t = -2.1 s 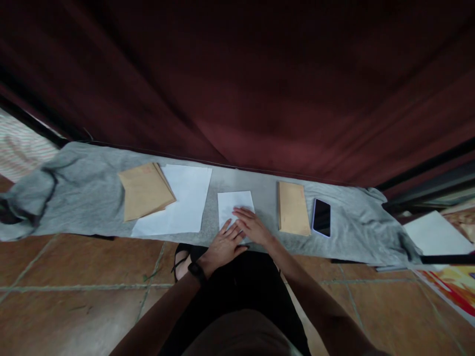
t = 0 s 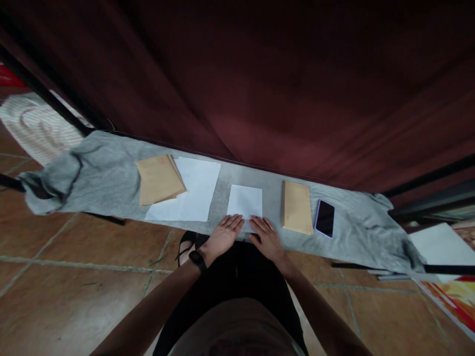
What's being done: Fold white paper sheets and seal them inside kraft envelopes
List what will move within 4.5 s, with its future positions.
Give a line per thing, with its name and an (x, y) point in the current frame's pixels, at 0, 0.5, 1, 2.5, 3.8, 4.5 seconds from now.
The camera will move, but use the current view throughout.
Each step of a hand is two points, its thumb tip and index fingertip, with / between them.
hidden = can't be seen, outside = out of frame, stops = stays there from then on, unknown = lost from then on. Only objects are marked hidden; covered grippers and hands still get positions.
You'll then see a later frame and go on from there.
left hand: (234, 232)/(245, 224) (251, 213)/(254, 202) (234, 225)/(239, 214) (230, 205)/(231, 203) (242, 205)/(239, 192) (236, 229)/(234, 214)
right hand: (251, 237)/(248, 222) (252, 235)/(246, 223) (254, 235)/(247, 224) (251, 212)/(250, 200) (247, 207)/(249, 196) (247, 208)/(249, 197)

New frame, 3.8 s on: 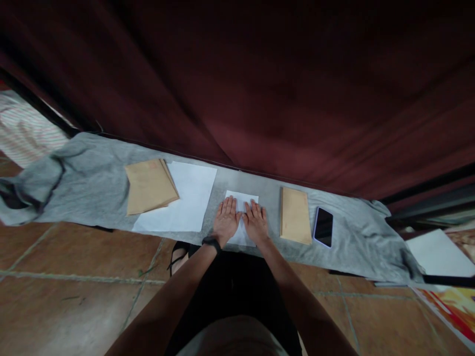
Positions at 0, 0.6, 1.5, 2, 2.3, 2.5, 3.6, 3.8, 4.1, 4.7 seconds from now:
folded white paper sheet: (241, 217) (241, 217) (240, 217) (254, 187) (246, 213) (244, 218) stops
left hand: (238, 213)/(235, 199) (232, 240)/(230, 224) (234, 207)/(232, 205) (243, 187)/(242, 185) (223, 230)/(238, 223) (222, 242)/(238, 231) (238, 235)/(244, 222) (238, 251)/(244, 232) (237, 249)/(244, 232) (234, 246)/(243, 231)
right hand: (244, 215)/(246, 204) (244, 216)/(246, 204) (256, 209)/(257, 205) (269, 190)/(268, 189) (264, 232)/(253, 222) (262, 242)/(250, 230) (258, 244)/(249, 233) (259, 244)/(249, 233) (257, 249)/(250, 233) (240, 218)/(237, 208)

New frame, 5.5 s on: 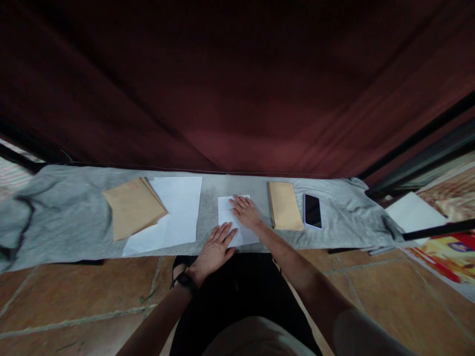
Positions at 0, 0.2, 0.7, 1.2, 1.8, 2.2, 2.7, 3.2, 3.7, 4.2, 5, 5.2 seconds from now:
folded white paper sheet: (236, 220) (236, 220) (236, 223) (235, 220) (235, 216) (235, 216) (240, 216) (239, 198) (231, 213) (232, 218) stops
left hand: (232, 247)/(237, 231) (227, 246)/(235, 232) (225, 238)/(227, 236) (221, 236)/(223, 236) (221, 226)/(218, 215) (221, 228)/(224, 222) (227, 228)/(220, 211) (230, 214)/(228, 216) (232, 228)/(226, 231) (230, 238)/(233, 238) (228, 236)/(234, 226) (227, 232)/(231, 222)
right hand: (234, 210)/(231, 202) (250, 214)/(243, 206) (255, 235)/(249, 233) (254, 231)/(254, 235) (251, 220)/(251, 220) (252, 222)/(252, 220) (258, 221)/(260, 225) (265, 182)/(262, 177) (237, 225)/(231, 215) (237, 228)/(233, 219) (236, 221)/(234, 212) (231, 221)/(230, 212)

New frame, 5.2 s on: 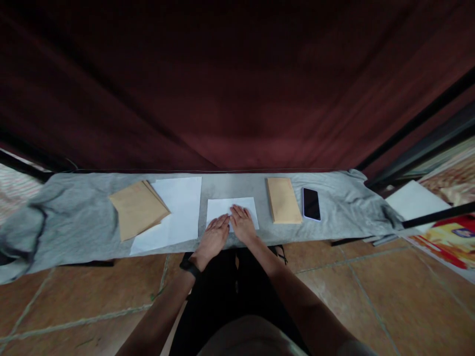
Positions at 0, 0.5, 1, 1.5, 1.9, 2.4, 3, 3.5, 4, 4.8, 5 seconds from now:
left hand: (228, 228)/(231, 218) (234, 215)/(233, 204) (228, 217)/(224, 205) (227, 218)/(225, 205) (229, 216)/(224, 203) (229, 219)/(226, 206) (226, 222)/(225, 209) (223, 224)/(218, 212) (237, 217)/(234, 205) (232, 214)/(231, 202) (231, 214)/(227, 202)
right hand: (231, 218)/(229, 209) (233, 217)/(232, 206) (244, 214)/(246, 204) (236, 215)/(237, 204) (242, 216)/(245, 204) (242, 216)/(245, 204) (234, 231)/(234, 218) (249, 234)/(251, 218) (249, 233)/(251, 219) (235, 211)/(235, 201) (238, 211)/(239, 200)

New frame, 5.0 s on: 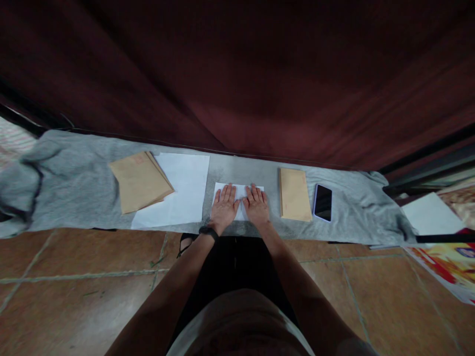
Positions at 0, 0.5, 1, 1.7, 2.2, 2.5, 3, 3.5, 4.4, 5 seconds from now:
left hand: (238, 201)/(235, 188) (234, 203)/(228, 189) (234, 205)/(229, 190) (234, 206)/(229, 192) (234, 206)/(231, 193) (237, 208)/(234, 194) (238, 230)/(239, 212) (242, 236)/(242, 218) (240, 235)/(240, 217) (244, 204)/(244, 191)
right hand: (245, 200)/(247, 188) (253, 202)/(258, 190) (239, 217)/(238, 204) (255, 221)/(256, 207) (244, 229)/(244, 214) (252, 229)/(253, 214) (252, 229)/(253, 214) (239, 215)/(236, 204) (247, 199)/(248, 188) (249, 199)/(249, 189)

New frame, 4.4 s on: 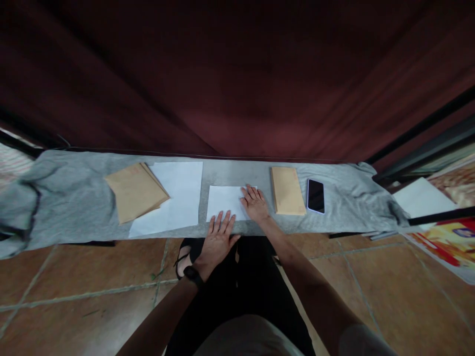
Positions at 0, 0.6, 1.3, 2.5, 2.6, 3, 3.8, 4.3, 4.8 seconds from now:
left hand: (237, 234)/(236, 217) (239, 204)/(238, 192) (230, 207)/(225, 194) (224, 234)/(220, 218) (221, 244)/(219, 226) unknown
right hand: (242, 199)/(242, 189) (243, 199)/(243, 190) (234, 209)/(233, 198) (235, 211)/(234, 200) (236, 210)/(235, 200) (237, 212)/(237, 200) (235, 213)/(235, 201) (238, 207)/(236, 199) (238, 205)/(239, 194)

